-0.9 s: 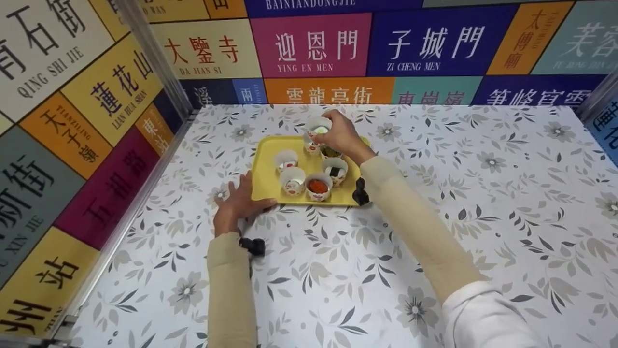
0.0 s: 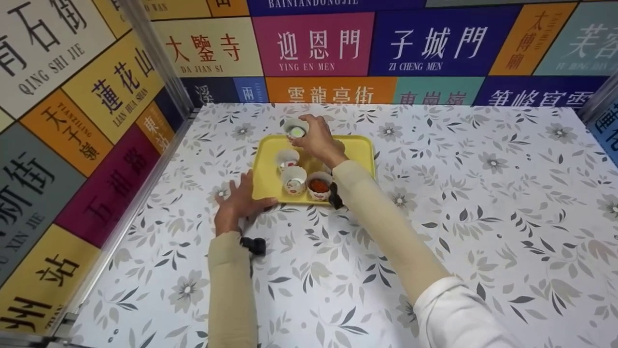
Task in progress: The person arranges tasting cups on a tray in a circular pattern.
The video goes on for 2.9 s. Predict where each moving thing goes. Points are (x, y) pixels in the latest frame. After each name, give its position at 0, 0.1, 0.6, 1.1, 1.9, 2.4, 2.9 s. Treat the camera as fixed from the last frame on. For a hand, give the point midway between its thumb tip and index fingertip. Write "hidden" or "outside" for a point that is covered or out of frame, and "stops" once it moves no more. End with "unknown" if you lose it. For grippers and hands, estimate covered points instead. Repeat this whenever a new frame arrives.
white paper tasting cup with pale green contents: (296, 130) (296, 131) (295, 133) (296, 135) (296, 139) (299, 145) (300, 148)
right hand: (301, 126) (301, 127) (300, 129) (301, 130) (301, 134) (308, 130) (316, 128)

